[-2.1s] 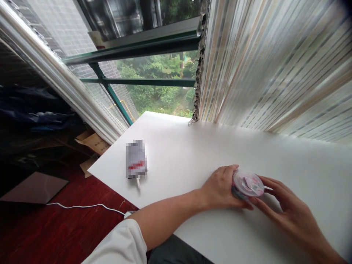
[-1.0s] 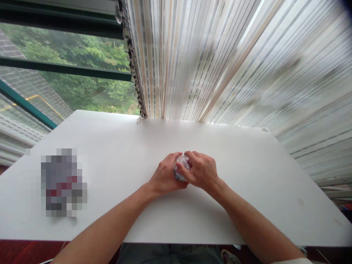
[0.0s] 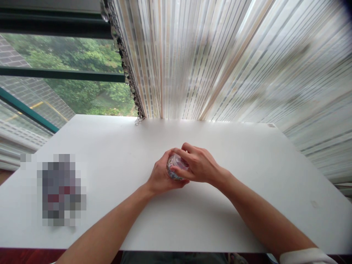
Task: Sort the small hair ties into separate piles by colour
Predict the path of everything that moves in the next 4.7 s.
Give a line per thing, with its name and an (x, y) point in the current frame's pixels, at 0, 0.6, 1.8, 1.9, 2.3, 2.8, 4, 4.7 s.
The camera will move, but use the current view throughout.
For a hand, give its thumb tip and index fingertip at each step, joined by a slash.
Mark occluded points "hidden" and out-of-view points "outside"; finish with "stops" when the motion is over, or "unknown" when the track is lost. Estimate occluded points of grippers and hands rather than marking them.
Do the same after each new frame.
clear plastic jar: (175, 169) (176, 169) (177, 165) (178, 164) (177, 163) (177, 162) (184, 165) (194, 155)
small clear jar lid: (177, 163) (177, 163) (209, 136) (210, 143) (203, 154) (207, 150) (209, 151) hidden
bunch of colourful hair ties: (175, 170) (175, 170) (178, 165) (178, 164) (177, 163) (176, 163) (184, 165) (194, 154)
left hand: (187, 180)/(178, 151) (187, 181)/(179, 153) (186, 183)/(177, 149) (185, 179)/(176, 147) (183, 175)/(175, 149) (182, 172)/(174, 149) (192, 181)/(180, 154) (165, 153)/(168, 150)
right hand: (172, 168)/(174, 155) (173, 170)/(171, 154) (204, 145)/(204, 127) (205, 152)/(207, 137) (202, 162)/(206, 151) (206, 158)/(211, 152) (195, 173)/(185, 157) (198, 157)/(196, 147)

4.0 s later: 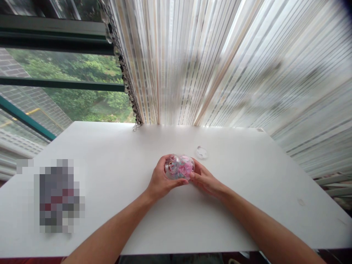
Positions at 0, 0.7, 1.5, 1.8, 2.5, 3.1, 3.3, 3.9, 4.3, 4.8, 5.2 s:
clear plastic jar: (179, 167) (189, 158) (185, 156) (187, 154) (190, 152) (192, 151) (191, 151) (180, 151) (187, 146) (193, 145) (197, 146)
bunch of colourful hair ties: (180, 168) (190, 158) (185, 157) (184, 158) (181, 162) (180, 163) (180, 164) stops
left hand: (187, 182)/(176, 157) (162, 157)/(165, 154) (163, 158)/(166, 154) stops
right hand: (190, 174)/(180, 160) (193, 160)/(191, 151) (180, 160)/(185, 143) (182, 160)/(186, 142) (184, 157)/(189, 138) (186, 155)/(190, 137) (186, 154)/(191, 137) (176, 152)/(180, 134) (178, 153)/(183, 134) (188, 149)/(190, 134) (192, 146)/(195, 132)

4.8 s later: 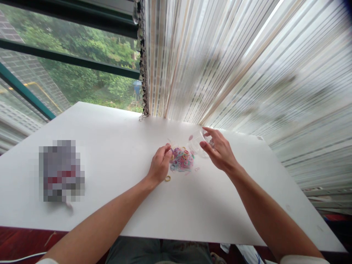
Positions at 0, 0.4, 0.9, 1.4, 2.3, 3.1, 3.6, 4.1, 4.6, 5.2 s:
clear plastic jar: (202, 142) (206, 143) (205, 144) (212, 145) (235, 155) (223, 146) (229, 139) (210, 134) stops
small clear jar lid: hidden hidden hidden hidden (206, 151) (206, 151) (206, 151) (206, 151) (206, 149) (220, 148)
left hand: (170, 152)/(172, 148) (170, 152)/(172, 147) (169, 151)/(172, 147) (169, 151)/(172, 147) (170, 151)/(171, 147) (170, 150)/(171, 146) (168, 150)/(170, 146) (164, 147)/(165, 143) (166, 148)/(166, 144) (173, 153)/(175, 149)
right hand: (197, 145)/(199, 131) (202, 143)/(204, 129) (202, 145)/(206, 131) (202, 153)/(207, 134) (248, 154)/(219, 142) (213, 159)/(220, 142) (220, 143)/(225, 138) (201, 139)/(211, 130) (201, 155)/(208, 146) (206, 162)/(206, 149)

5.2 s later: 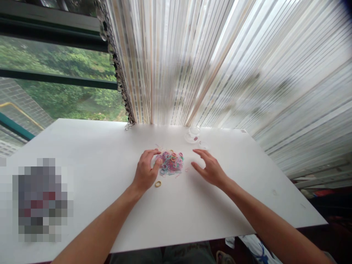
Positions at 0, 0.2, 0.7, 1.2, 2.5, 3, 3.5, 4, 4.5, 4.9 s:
left hand: (159, 159)/(162, 154) (167, 168)/(173, 162) (163, 164)/(167, 159) (164, 165)/(167, 156) (158, 160)/(157, 148) (168, 171)/(168, 154) (161, 160)/(161, 147) (168, 168)/(168, 153) (172, 175)/(174, 162) (167, 171)/(172, 163)
right hand: (194, 162)/(193, 149) (177, 172)/(170, 160) (185, 164)/(181, 158) (181, 169)/(175, 158) (187, 162)/(189, 149) (171, 173)/(169, 151) (166, 168)/(164, 151) (180, 172)/(177, 153) (181, 180)/(174, 165) (181, 183)/(175, 169)

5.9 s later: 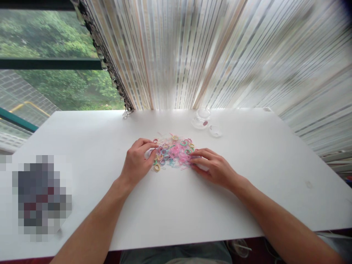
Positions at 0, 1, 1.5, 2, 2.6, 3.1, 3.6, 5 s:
left hand: (155, 150)/(159, 147) (155, 169)/(150, 171) (155, 158)/(149, 161) (161, 166)/(153, 165) (150, 147)/(147, 151) (147, 147)/(149, 148) (149, 146)/(150, 146) (154, 141)/(152, 143)
right hand: (195, 167)/(188, 164) (200, 165)/(198, 166) (204, 158)/(205, 162) (203, 158)/(201, 160) (208, 150)/(207, 154) (207, 151)/(207, 155) stops

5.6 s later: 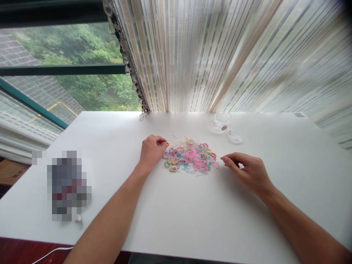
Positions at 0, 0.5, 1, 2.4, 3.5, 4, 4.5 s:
red hair tie: (167, 144) (164, 141) (203, 162) (211, 170) (209, 170) (211, 169) (181, 195)
left hand: (167, 143)/(166, 143) (163, 139)/(165, 140) (207, 165)/(203, 159) (213, 171)/(211, 169) (212, 173)/(209, 169) (182, 143)/(181, 142) (146, 141)/(151, 143)
right hand: (224, 159)/(224, 163) (224, 159)/(224, 164) (221, 163)/(216, 162) (214, 175)/(211, 167) (212, 177)/(209, 170) (212, 173)/(210, 169) (183, 200)/(182, 197)

